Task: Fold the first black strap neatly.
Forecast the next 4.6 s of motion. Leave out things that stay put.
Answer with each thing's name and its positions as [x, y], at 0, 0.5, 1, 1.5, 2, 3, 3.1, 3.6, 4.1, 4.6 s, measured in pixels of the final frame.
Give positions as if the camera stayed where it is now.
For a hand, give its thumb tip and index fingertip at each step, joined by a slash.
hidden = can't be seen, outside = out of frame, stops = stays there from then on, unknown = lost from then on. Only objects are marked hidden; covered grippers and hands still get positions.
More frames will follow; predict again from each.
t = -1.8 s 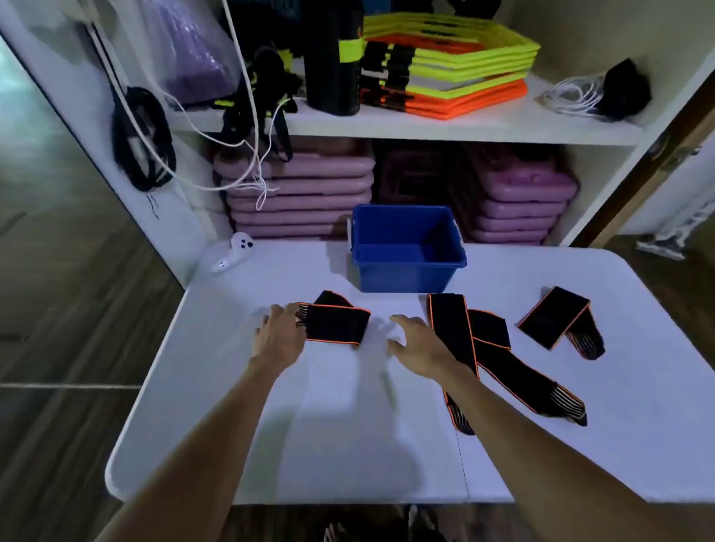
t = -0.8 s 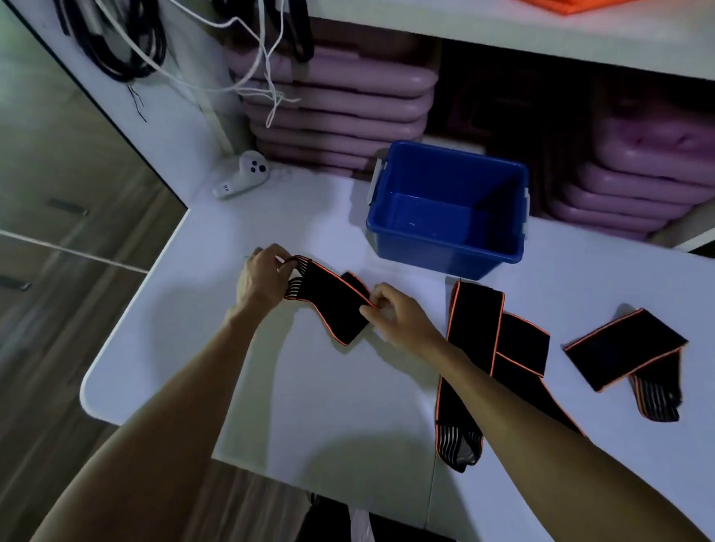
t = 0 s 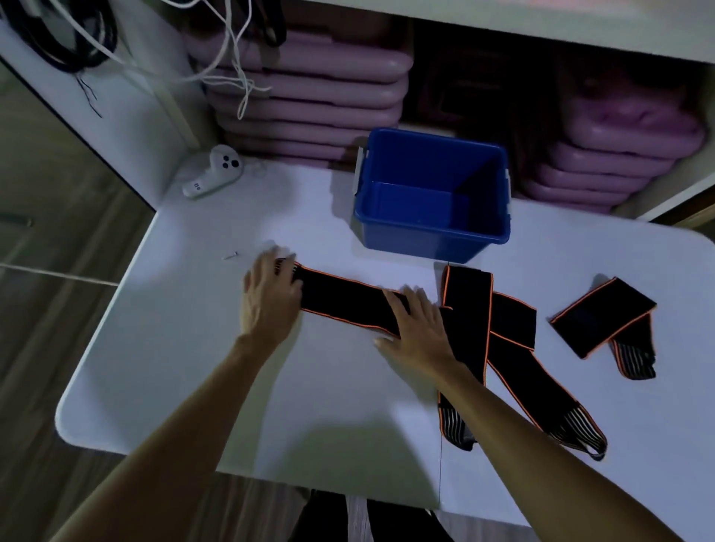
black strap with orange edges: [349, 302] [354, 311] [382, 333] [382, 333] [382, 333] [382, 333] [379, 332] [366, 326] [354, 320] [350, 325]
black strap with orange edges: [467, 335] [467, 335] [467, 335] [474, 324] [376, 300] [340, 307] [338, 303] [328, 301] [344, 310] [342, 306]
left hand: [295, 283]/[289, 259] [308, 308]/[306, 288] [459, 462]/[475, 415] [477, 358]/[484, 347] [277, 263]/[272, 263] [262, 259]/[252, 246] [257, 257]/[252, 251] [247, 245]/[246, 245] [347, 326]/[333, 294] [337, 325]/[330, 299]
right hand: [376, 338]/[386, 289] [388, 362]/[391, 322] [513, 321]/[478, 290] [484, 340]/[472, 305] [431, 284]/[436, 297] [376, 323]/[389, 291] [374, 356]/[393, 295] [398, 371]/[400, 325] [402, 386]/[400, 341] [389, 385]/[402, 345]

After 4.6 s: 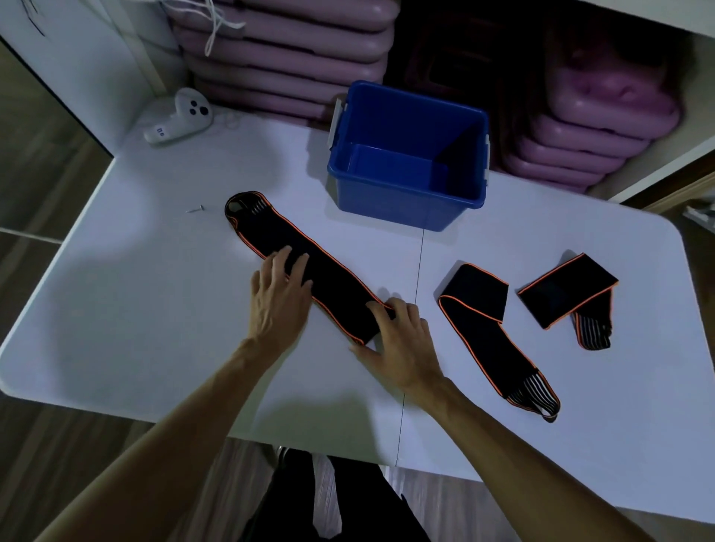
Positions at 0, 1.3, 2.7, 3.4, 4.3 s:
black strap with orange edges: [309, 268] [304, 276] [376, 313] [370, 306] [367, 301]
black strap with orange edges: [312, 266] [308, 269] [335, 276] stops
left hand: [306, 284]/[299, 258] [361, 367]/[346, 322] [347, 337]/[344, 326] [344, 328]/[332, 315] [354, 351]/[338, 319]
right hand: [354, 345]/[370, 307] [375, 351]/[365, 309] [373, 331]/[370, 326] [369, 318]/[374, 308] [377, 339]/[364, 307]

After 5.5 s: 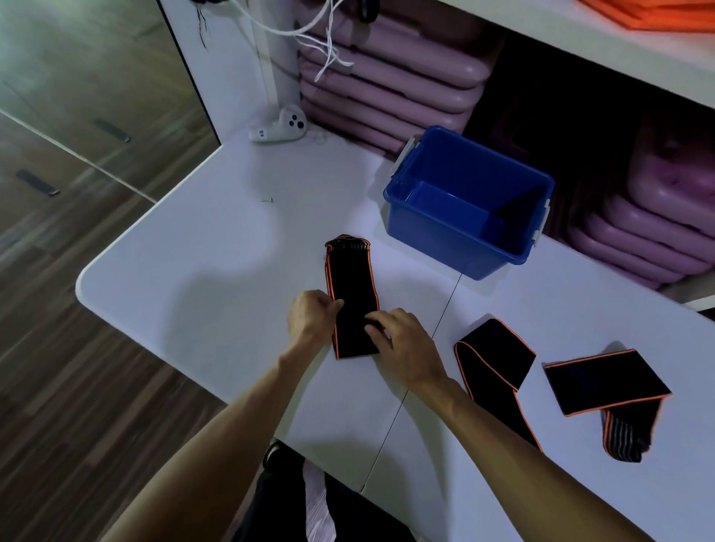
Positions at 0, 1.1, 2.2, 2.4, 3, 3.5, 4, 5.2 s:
black strap with orange edges: [353, 302] [343, 297] [348, 293] [347, 292] [347, 302] [367, 291] [385, 277] [386, 271]
black strap with orange edges: [353, 296] [342, 291] [348, 287] [347, 286] [347, 299] [368, 288] [386, 274] [387, 269]
left hand: [339, 300]/[334, 313] [338, 349]/[334, 313] [340, 311]/[335, 302] [335, 325]/[332, 300] [334, 289]/[317, 277] [353, 278]/[350, 261] [378, 256]/[375, 248] [375, 265]/[371, 245]
right hand: [370, 326]/[368, 314] [359, 340]/[358, 303] [358, 330]/[362, 298] [355, 324]/[359, 295] [357, 291]/[375, 274] [377, 292]/[385, 273] [397, 278]/[404, 260] [399, 265]/[416, 258]

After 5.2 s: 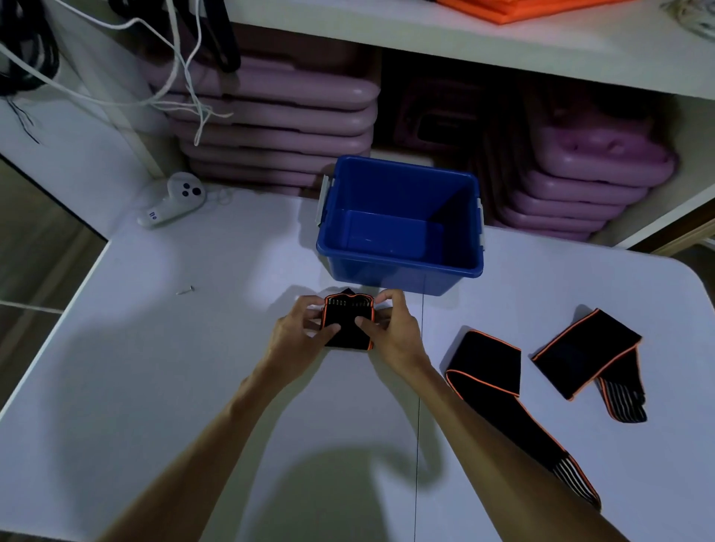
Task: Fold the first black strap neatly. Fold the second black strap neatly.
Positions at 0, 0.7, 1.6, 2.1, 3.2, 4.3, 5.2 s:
black strap with orange edges: [347, 321] [349, 309] stops
black strap with orange edges: [499, 408] [499, 408] [517, 412] [502, 395] [471, 399] stops
black strap with orange edges: [594, 354] [594, 354] [594, 354] [594, 354] [615, 347] [486, 388] [488, 378]
left hand: [335, 325]/[323, 304] [350, 339]/[341, 314] [446, 375]/[464, 341] [451, 368]/[448, 347] [577, 336]/[563, 345] [416, 334]/[427, 305] [382, 359]/[423, 334]
right hand: [360, 316]/[375, 302] [399, 329]/[416, 313] [626, 463]/[613, 449] [639, 415]/[642, 436] [640, 425]/[637, 410] [582, 467]/[589, 416] [639, 428]/[627, 406]

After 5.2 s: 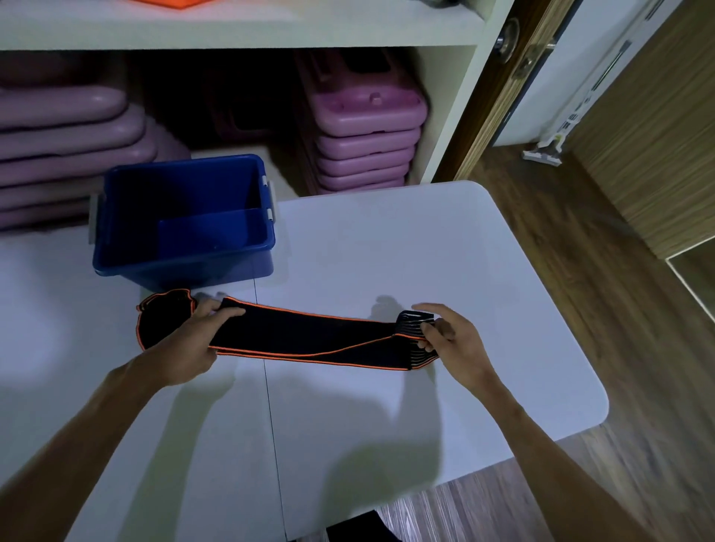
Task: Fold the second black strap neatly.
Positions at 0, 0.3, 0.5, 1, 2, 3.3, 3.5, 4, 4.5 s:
black strap with orange edges: [330, 359] [330, 359] [330, 359] [328, 345] [339, 362] [363, 353] [362, 351] [364, 342] [363, 337]
black strap with orange edges: [318, 333] [318, 332] [317, 330] [327, 340] [337, 360] [358, 364] [359, 362] [363, 353] [364, 344]
left hand: [212, 354]/[246, 317] [223, 298]/[217, 326] [222, 298]/[223, 308] [248, 333]/[236, 313] [295, 444]/[287, 401] [291, 474]/[313, 434] [295, 466]/[317, 428] [320, 433]/[329, 420] [333, 394]/[327, 395]
right hand: [427, 326]/[413, 313] [421, 325]/[423, 321] [428, 326]/[426, 338] [442, 342]/[443, 336] [375, 275]/[391, 249] [326, 483]/[338, 436] [331, 477]/[340, 430] [349, 450]/[352, 429] [359, 406]/[358, 398]

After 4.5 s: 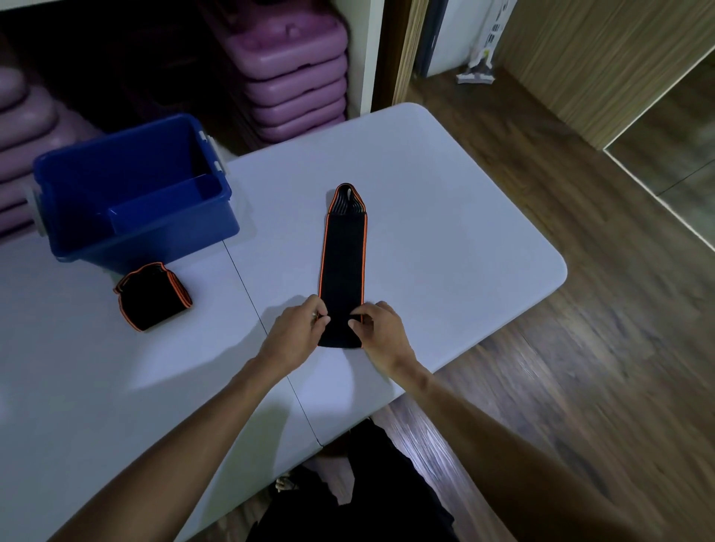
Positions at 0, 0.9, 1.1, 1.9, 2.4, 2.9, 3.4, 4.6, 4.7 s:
black strap with orange edges: [343, 268] [343, 263] [345, 261] [341, 271] [337, 270] [343, 287] [340, 281] [346, 260] [344, 262]
black strap with orange edges: [343, 265] [343, 259] [345, 257] [341, 265] [336, 265] [342, 280] [339, 276] [345, 257] [343, 259]
left hand: [327, 316]/[322, 318] [326, 302]/[320, 313] [326, 297]/[325, 290] [336, 319]/[334, 311] [331, 289]/[319, 282] [341, 324]/[331, 300] [331, 274]/[319, 285] [338, 264]/[322, 257] [340, 271]/[327, 251]
right hand: [353, 321]/[351, 315] [352, 305]/[361, 319] [351, 296]/[355, 294] [358, 318]/[360, 308] [353, 288]/[368, 291] [352, 325]/[358, 286] [351, 280]/[354, 271] [348, 262]/[350, 253] [345, 269]/[346, 251]

